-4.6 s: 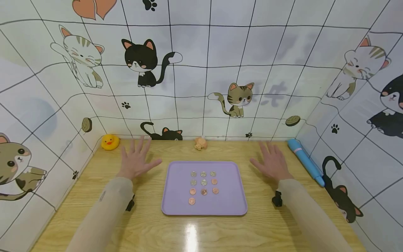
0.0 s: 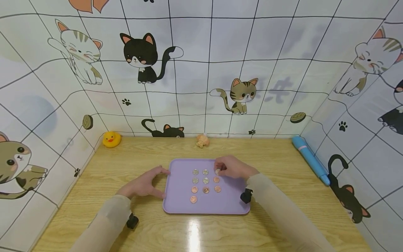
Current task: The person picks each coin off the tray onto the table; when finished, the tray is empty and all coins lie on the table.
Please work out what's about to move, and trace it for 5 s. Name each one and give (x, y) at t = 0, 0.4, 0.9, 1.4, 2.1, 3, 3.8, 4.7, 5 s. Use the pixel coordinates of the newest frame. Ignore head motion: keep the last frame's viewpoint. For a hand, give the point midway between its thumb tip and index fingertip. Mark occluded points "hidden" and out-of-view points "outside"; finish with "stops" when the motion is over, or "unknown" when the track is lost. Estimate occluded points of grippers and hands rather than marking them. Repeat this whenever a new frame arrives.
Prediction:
silver coin: (217, 172) (218, 172) (222, 172) (230, 168) (243, 165) (247, 169) (247, 170) hidden hidden
right hand: (220, 173) (221, 173) (225, 172) (233, 168) (245, 164) (249, 168) (250, 169) (244, 164) (235, 163)

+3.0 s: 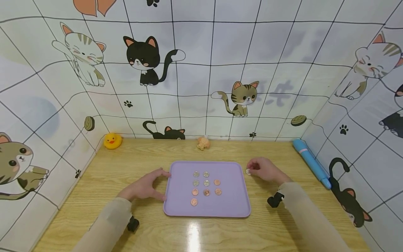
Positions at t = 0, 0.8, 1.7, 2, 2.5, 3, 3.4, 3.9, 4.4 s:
right hand: (250, 171) (250, 171) (245, 167) (236, 166) (219, 170) (209, 174) stops

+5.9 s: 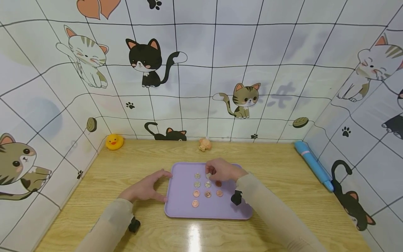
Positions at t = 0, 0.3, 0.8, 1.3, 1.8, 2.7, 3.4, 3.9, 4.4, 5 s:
silver coin: (208, 176) (208, 176) (211, 175) (220, 173) (231, 170) (252, 170) (258, 173) stops
right hand: (211, 177) (211, 176) (214, 175) (221, 173) (234, 170) (255, 170) (259, 172) (260, 173) (259, 173) (258, 170)

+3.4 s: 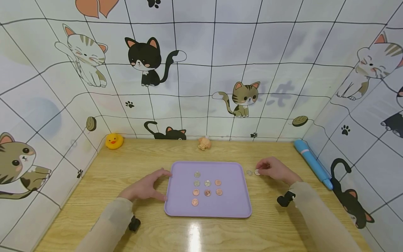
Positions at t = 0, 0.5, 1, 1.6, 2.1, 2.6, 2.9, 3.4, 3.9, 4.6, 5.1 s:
right hand: (259, 171) (259, 172) (259, 172) (257, 169) (243, 167) (225, 170) (213, 172) (201, 172) (199, 175) stops

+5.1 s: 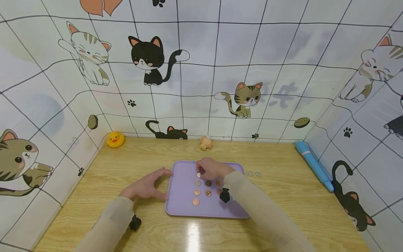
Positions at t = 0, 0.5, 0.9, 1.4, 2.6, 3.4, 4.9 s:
silver coin: (199, 174) (198, 175) (199, 174) (201, 174) (214, 173) (236, 169) (262, 174)
right hand: (202, 176) (201, 175) (201, 176) (203, 175) (217, 174) (239, 170) (264, 173)

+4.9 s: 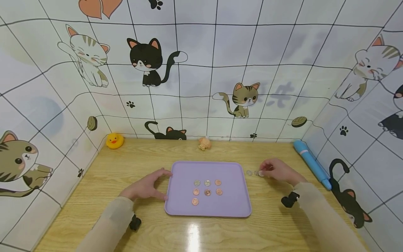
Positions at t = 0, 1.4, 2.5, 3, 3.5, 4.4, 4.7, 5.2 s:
right hand: (262, 172) (266, 173) (240, 171) (230, 178) (221, 182) stops

